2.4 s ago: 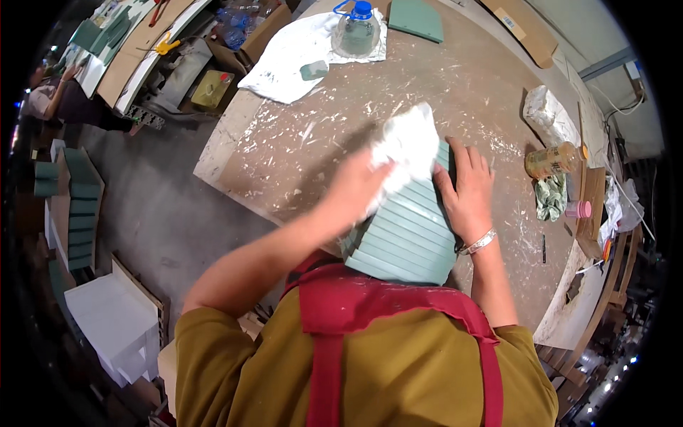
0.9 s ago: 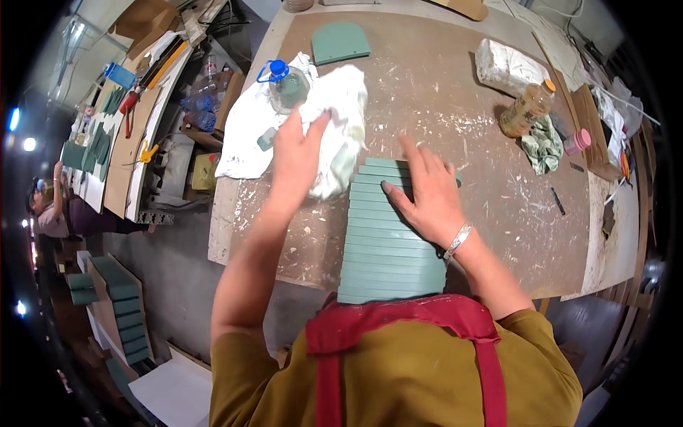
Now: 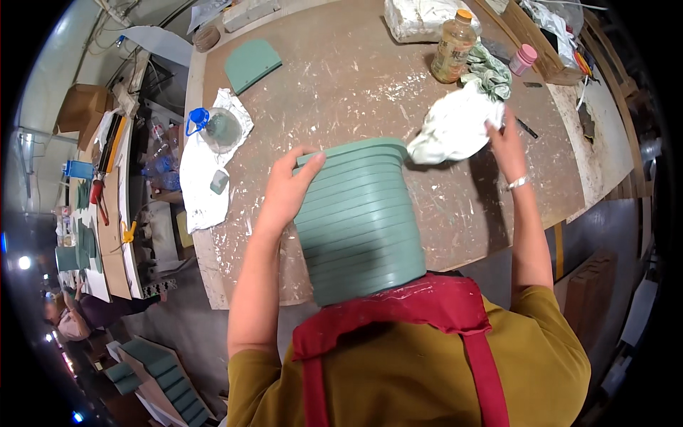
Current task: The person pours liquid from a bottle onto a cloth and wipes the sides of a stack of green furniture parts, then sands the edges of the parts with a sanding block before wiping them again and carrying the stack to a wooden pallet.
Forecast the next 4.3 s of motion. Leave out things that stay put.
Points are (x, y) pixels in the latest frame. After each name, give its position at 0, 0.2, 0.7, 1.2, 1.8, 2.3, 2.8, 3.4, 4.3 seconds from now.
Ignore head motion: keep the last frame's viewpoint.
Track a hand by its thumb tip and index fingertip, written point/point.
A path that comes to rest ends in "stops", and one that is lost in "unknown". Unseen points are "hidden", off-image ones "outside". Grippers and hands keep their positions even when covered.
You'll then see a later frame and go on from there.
stack of green arched panels: (359, 222) (353, 220) (348, 219) (355, 223) (291, 260) (274, 252) (271, 254) (281, 248) (283, 243)
crumpled white cloth: (457, 126) (446, 135) stops
left hand: (322, 160)/(319, 158) (301, 163)/(311, 164) (285, 228)/(298, 213) (352, 310)/(359, 265) (308, 308)/(279, 279) (235, 303)/(230, 266) (216, 239)/(227, 206) (214, 257)/(223, 224) (220, 226)/(238, 200)
right hand: (491, 120)/(500, 104) (445, 136)/(440, 122) (388, 132)/(373, 147) (394, 139)/(385, 161) (238, 181)/(273, 184) (269, 178)/(273, 173) (276, 191)/(276, 167) (295, 195)/(297, 170) (306, 196)/(306, 170)

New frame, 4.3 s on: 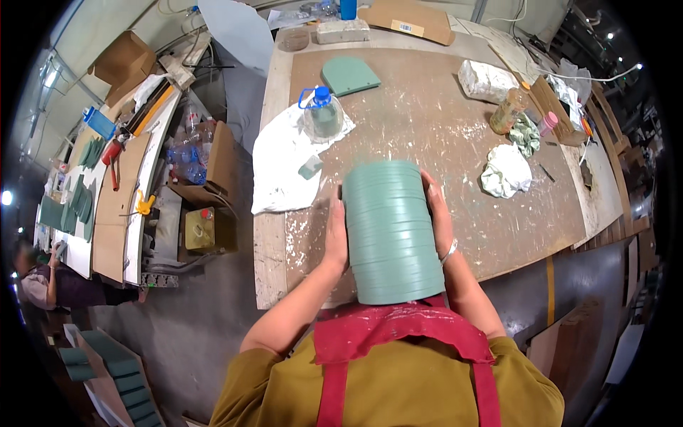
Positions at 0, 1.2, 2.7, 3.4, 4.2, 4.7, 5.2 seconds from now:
stack of green arched panels: (392, 232) (354, 270) (148, 408) (116, 401) (112, 420) outside outside
left hand: (336, 199)/(339, 186) (290, 288)/(287, 266) (157, 426)/(159, 418) (123, 418)/(122, 410) outside outside unknown
right hand: (433, 187)/(419, 171) (374, 211)/(351, 218) (125, 403)/(135, 410) (103, 392)/(111, 397) (102, 416)/(108, 418) outside outside

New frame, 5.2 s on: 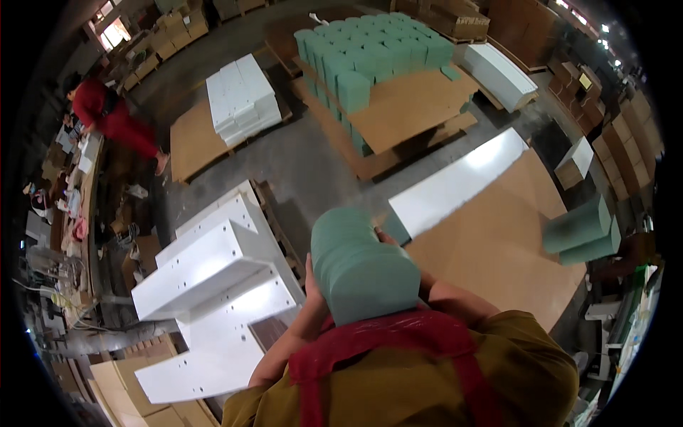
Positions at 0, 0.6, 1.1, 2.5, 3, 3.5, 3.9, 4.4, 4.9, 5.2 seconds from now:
stack of green arched panels: (361, 267) (307, 141) (326, 94) (401, 84) (387, 75) (383, 79) (383, 84) (379, 77) (376, 77) (368, 61)
left hand: (310, 253)/(333, 246) (277, 152)/(301, 154) (298, 103)/(316, 113) (383, 110)/(395, 116) (372, 95)/(383, 94) (370, 107)/(378, 105) (373, 110)/(377, 112) (372, 101)/(375, 97) (371, 104)/(375, 102) (371, 79)/(368, 83)
right hand: (369, 251)/(370, 233) (328, 128)/(322, 142) (347, 92)/(330, 105) (413, 93)/(408, 100) (397, 86)/(395, 93) (392, 86)/(391, 94) (389, 87)/(388, 94) (387, 87)/(386, 96) (385, 82)/(385, 90) (386, 74)/(388, 79)

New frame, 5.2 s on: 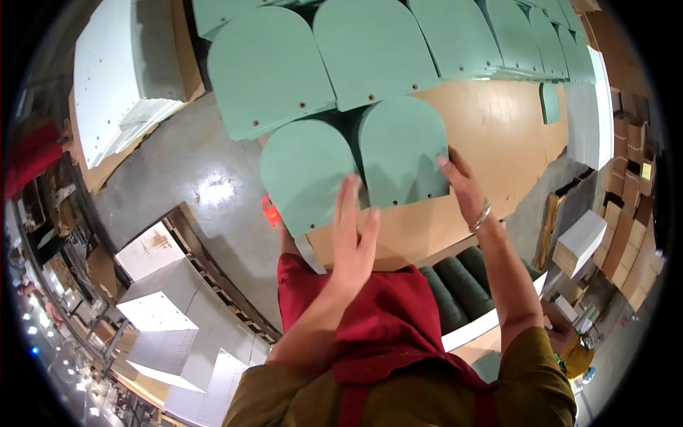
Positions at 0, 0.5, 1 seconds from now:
small bunch of green arched panels: hidden (424, 146) (312, 182)
left hand: (379, 215)/(366, 188) (413, 180)/(377, 143) (285, 204)/(259, 178)
right hand: (441, 157)/(437, 143) (459, 161)/(449, 149) (337, 193)/(353, 164)

